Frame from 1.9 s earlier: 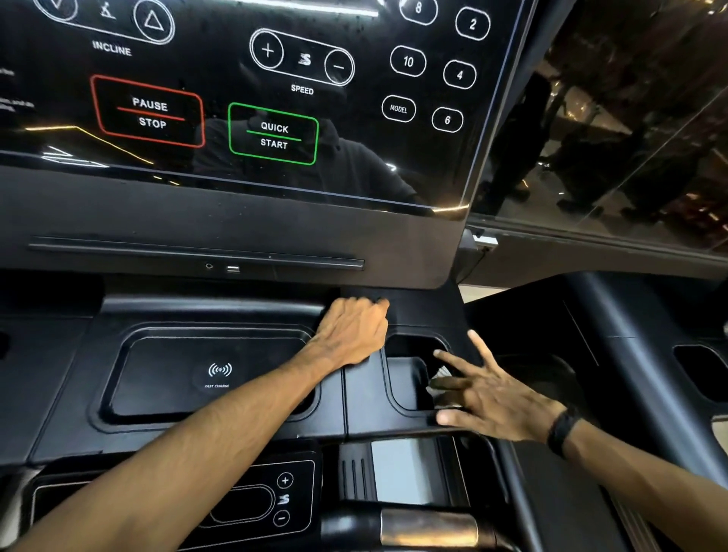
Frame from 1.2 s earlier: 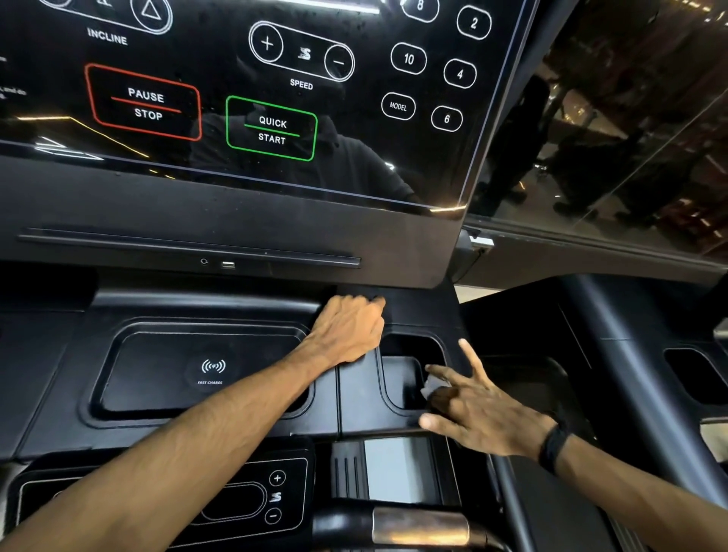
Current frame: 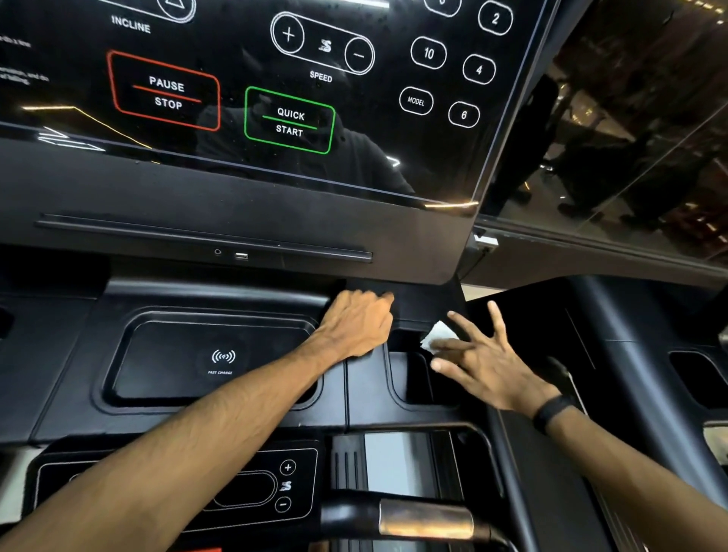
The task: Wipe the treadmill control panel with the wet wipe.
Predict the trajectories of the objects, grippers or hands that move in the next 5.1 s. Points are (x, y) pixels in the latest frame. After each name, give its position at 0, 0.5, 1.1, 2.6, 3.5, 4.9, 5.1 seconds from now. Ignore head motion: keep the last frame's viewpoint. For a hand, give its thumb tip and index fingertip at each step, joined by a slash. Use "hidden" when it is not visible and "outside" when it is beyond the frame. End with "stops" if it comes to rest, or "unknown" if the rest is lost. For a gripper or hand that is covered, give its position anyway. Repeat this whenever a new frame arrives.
white wet wipe: (439, 338) (405, 336) (429, 335) (410, 345) hidden (428, 308) (406, 295)
left hand: (382, 305)/(380, 299) (385, 304)/(382, 301) (385, 304)/(380, 306) (385, 305)/(381, 305) (385, 305)/(384, 301) (380, 303)/(374, 313) (368, 296)/(360, 310)
right hand: (436, 363)/(431, 353) (395, 352)/(407, 354) (422, 343)/(429, 339) (419, 343)/(426, 335) (398, 360)/(397, 362) (423, 319)/(431, 301) (382, 307)/(390, 289)

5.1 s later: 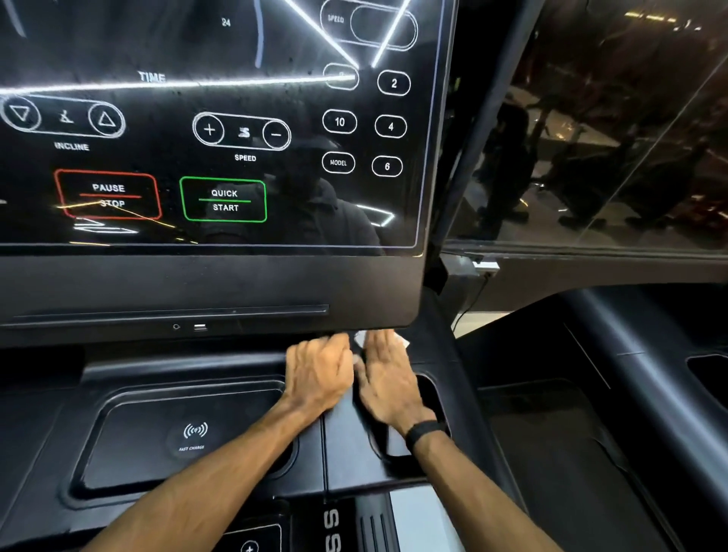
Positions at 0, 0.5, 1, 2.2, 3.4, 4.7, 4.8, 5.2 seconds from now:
white wet wipe: (381, 339) (357, 349) (460, 342) (456, 356) (441, 309) (347, 344) (340, 347) (382, 352)
left hand: (338, 347)/(334, 362) (318, 357)/(313, 373) (359, 364)/(354, 362) (377, 384)/(392, 351) (388, 405)/(394, 364) (340, 382)/(335, 373) (339, 381)/(335, 371) (343, 385)/(337, 381)
right hand: (355, 357)/(369, 335) (339, 378)/(347, 345) (430, 354)/(454, 342) (418, 343)/(447, 362) (420, 310)/(440, 305) (327, 347)/(336, 334) (323, 381)/(327, 345) (337, 345)/(344, 326)

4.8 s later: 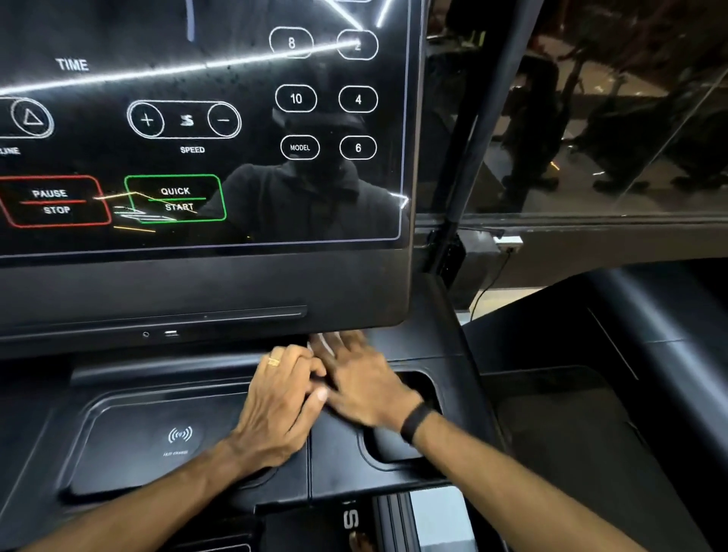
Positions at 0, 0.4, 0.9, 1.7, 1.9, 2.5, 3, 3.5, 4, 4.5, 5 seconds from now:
white wet wipe: (330, 344) (375, 347) (432, 352) (445, 347) (452, 380) (478, 441) (498, 467) (522, 500) (546, 534) outside outside
left hand: (323, 384)/(321, 372) (328, 388)/(324, 382) (334, 392)/(330, 395) (350, 413)/(338, 411) (361, 421)/(350, 415) (447, 468)/(441, 446) (449, 483)/(460, 425) (457, 493)/(475, 426) (501, 533)/(507, 457) outside/(536, 494) (529, 535)/(537, 470)
right hand: (310, 381)/(318, 341) (328, 341)/(338, 320) (386, 365)/(430, 362) (424, 366)/(457, 341) (414, 385)/(458, 399) (438, 462)/(485, 431) (462, 463)/(493, 459) (500, 463)/(506, 463) (517, 522)/(534, 544) outside outside

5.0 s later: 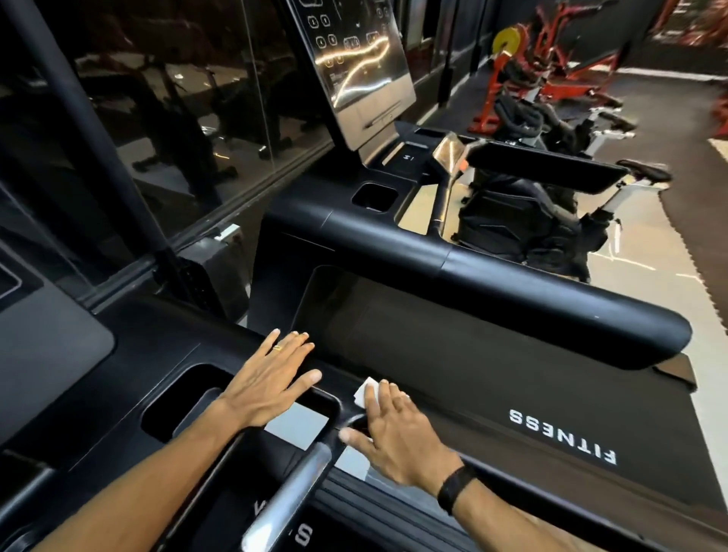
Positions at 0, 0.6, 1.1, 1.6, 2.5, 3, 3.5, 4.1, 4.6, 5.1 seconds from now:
white wet wipe: (367, 394) (354, 375) (342, 376) (331, 378) (333, 398) (310, 457) outside (329, 446) outside (330, 438)
left hand: (316, 373)/(310, 341) (291, 349)/(287, 324) (286, 343)/(282, 319) (274, 335)/(266, 318) (291, 352)/(273, 345) (256, 407)/(239, 409) outside outside outside outside
right hand: (346, 429)/(377, 382) (328, 380)/(361, 379) (333, 372)/(359, 381) (304, 406)/(340, 371) (337, 455)/(330, 391) outside/(287, 465) outside (316, 550)/(318, 437) outside (289, 478)/(328, 427)

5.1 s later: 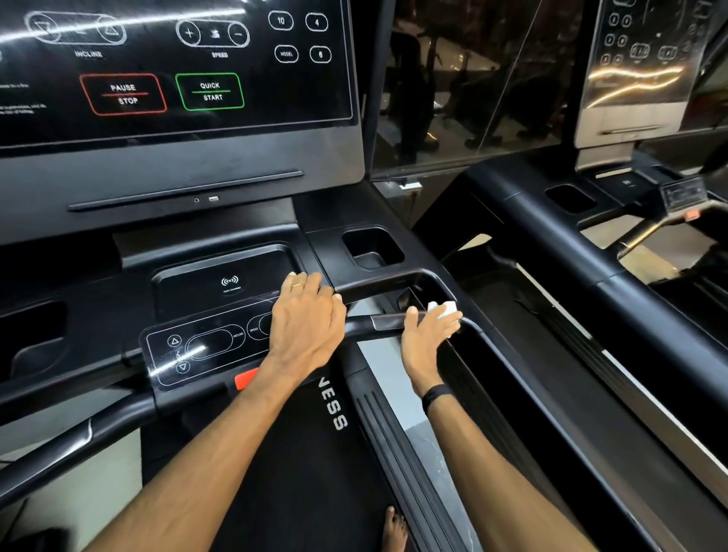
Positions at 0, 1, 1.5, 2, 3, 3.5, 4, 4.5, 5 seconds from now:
white wet wipe: (445, 311) (367, 314) (456, 311) (366, 327) (391, 316) (391, 317) (391, 319) (336, 330) (315, 334)
left hand: (333, 292)/(319, 308) (330, 301)/(323, 308) (331, 302)/(323, 308) (327, 301)/(322, 307) (325, 304)/(318, 309) (327, 303)/(320, 306) (327, 300)/(320, 281) (139, 323)/(125, 301) (123, 325)/(122, 310)
right hand: (409, 310)/(445, 307) (324, 348)/(324, 320) (414, 342)/(452, 304) (318, 351)/(372, 322) (392, 318)/(387, 315) (330, 324)/(334, 332) (379, 365)/(387, 305) (302, 372)/(326, 319) (288, 388)/(304, 331)

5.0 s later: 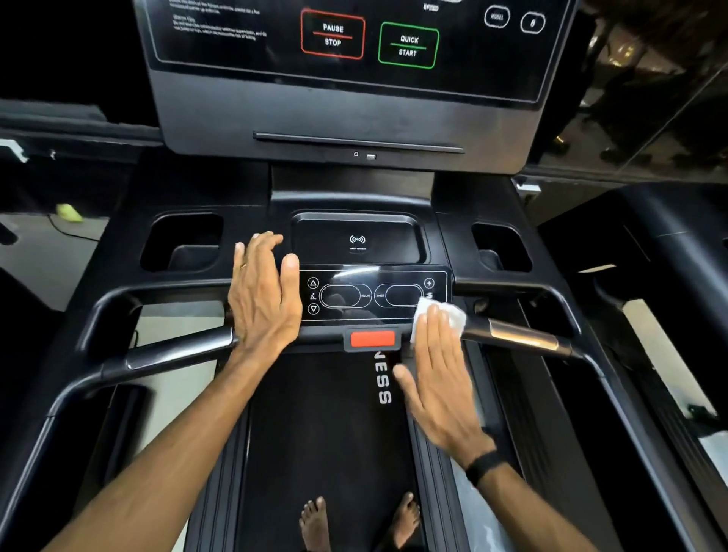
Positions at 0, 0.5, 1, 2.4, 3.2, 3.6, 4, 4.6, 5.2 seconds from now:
white wet wipe: (438, 319) (430, 306) (424, 291) (346, 313) (334, 271) (302, 287) (297, 304) (305, 272) (436, 272)
left hand: (281, 254)/(276, 239) (284, 254)/(279, 244) (289, 252)/(282, 250) (283, 262)/(309, 263) (265, 246)/(305, 248) (233, 237)/(281, 239) (241, 240)/(286, 242) (266, 250)/(295, 244) (302, 266)/(312, 252)
right hand: (398, 361)/(426, 312) (388, 336)/(417, 291) (386, 332)/(410, 283) (310, 354)/(343, 301) (295, 303)/(332, 256) (266, 331)/(298, 276) (269, 347)/(293, 292) (283, 311)/(297, 257) (419, 286)/(440, 255)

